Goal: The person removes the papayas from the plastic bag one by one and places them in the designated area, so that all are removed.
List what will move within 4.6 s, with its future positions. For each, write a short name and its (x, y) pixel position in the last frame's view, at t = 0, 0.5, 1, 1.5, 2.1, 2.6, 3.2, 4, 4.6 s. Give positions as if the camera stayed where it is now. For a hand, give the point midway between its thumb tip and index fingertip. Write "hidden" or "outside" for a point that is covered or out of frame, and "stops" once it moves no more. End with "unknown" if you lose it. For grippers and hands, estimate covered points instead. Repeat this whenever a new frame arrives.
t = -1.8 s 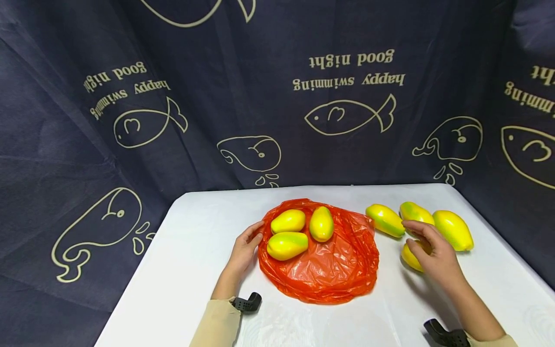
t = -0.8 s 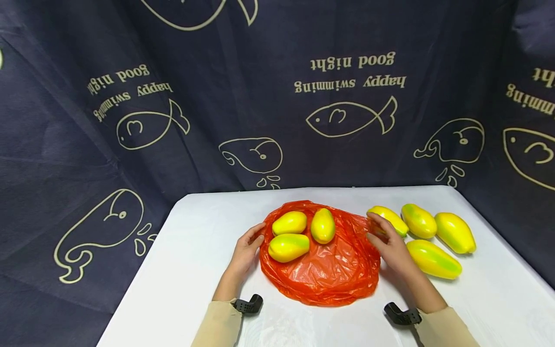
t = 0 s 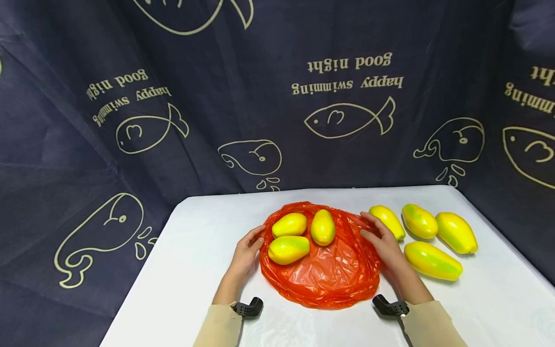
left hand: (265, 233) (265, 233) (264, 231) (266, 227) (284, 231) (291, 243) (294, 248) (293, 249) (285, 237)
right hand: (364, 221) (362, 223) (361, 226) (361, 227) (359, 229) stops

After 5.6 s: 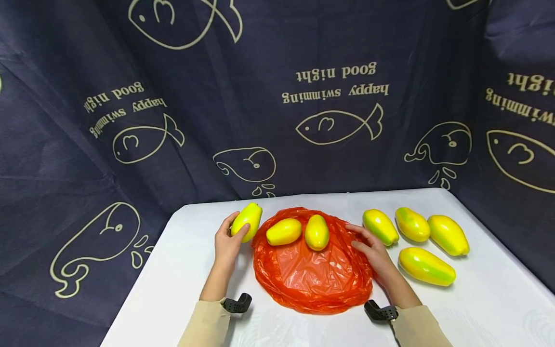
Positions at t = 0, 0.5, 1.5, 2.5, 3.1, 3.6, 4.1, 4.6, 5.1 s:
yellow-green papaya: (246, 222) (234, 225) (226, 234) stops
left hand: (243, 219) (230, 223) (223, 231) (222, 229) (222, 219) (243, 209) (267, 217) (277, 225) (280, 230)

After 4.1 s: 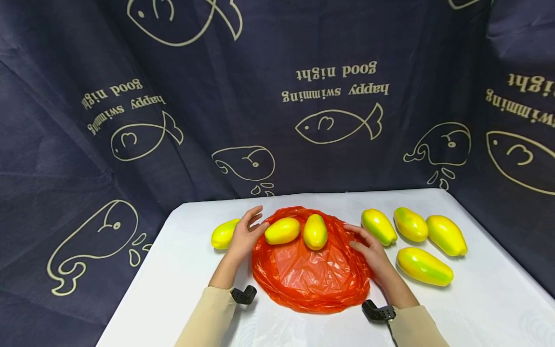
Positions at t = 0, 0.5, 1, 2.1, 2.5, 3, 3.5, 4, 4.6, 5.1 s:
yellow papaya: (282, 230) (282, 231) (282, 231) (283, 232) (282, 233) (276, 226) (261, 218) (234, 213) (207, 220) (202, 228)
left hand: (266, 216) (276, 224) (278, 229) (279, 232) (278, 233) (270, 226) (255, 220) (228, 216) (200, 223) (195, 230)

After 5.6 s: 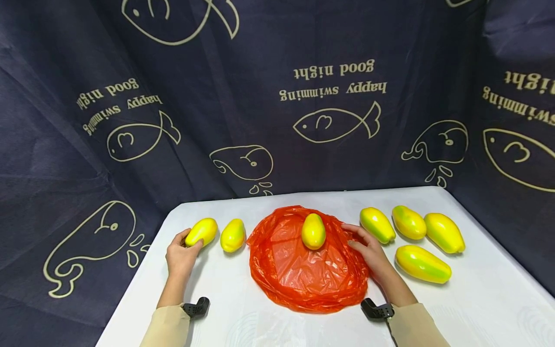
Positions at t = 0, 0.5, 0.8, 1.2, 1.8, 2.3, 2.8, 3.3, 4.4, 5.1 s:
left hand: (194, 236) (198, 238) (199, 239) (199, 238) (197, 230) (203, 211) (227, 205) (256, 206) (297, 218) (314, 228)

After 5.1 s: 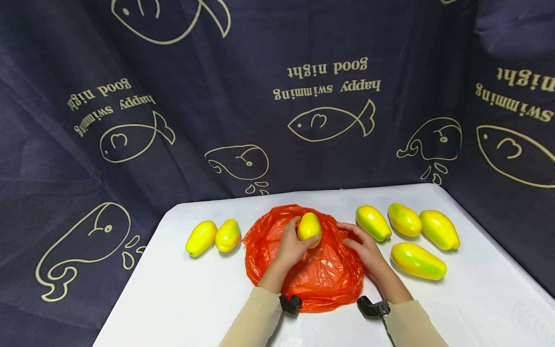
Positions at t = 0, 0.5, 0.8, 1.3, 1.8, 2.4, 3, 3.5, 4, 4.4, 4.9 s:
yellow-green papaya: (310, 230) (309, 229) (310, 228) (309, 229) (307, 227) (295, 224) (275, 226) (262, 230) (247, 240) (235, 251) (227, 259)
left hand: (310, 227) (312, 229) (311, 229) (311, 230) (309, 229) (296, 227) (276, 227) (258, 234) (241, 243) (229, 253) (221, 260)

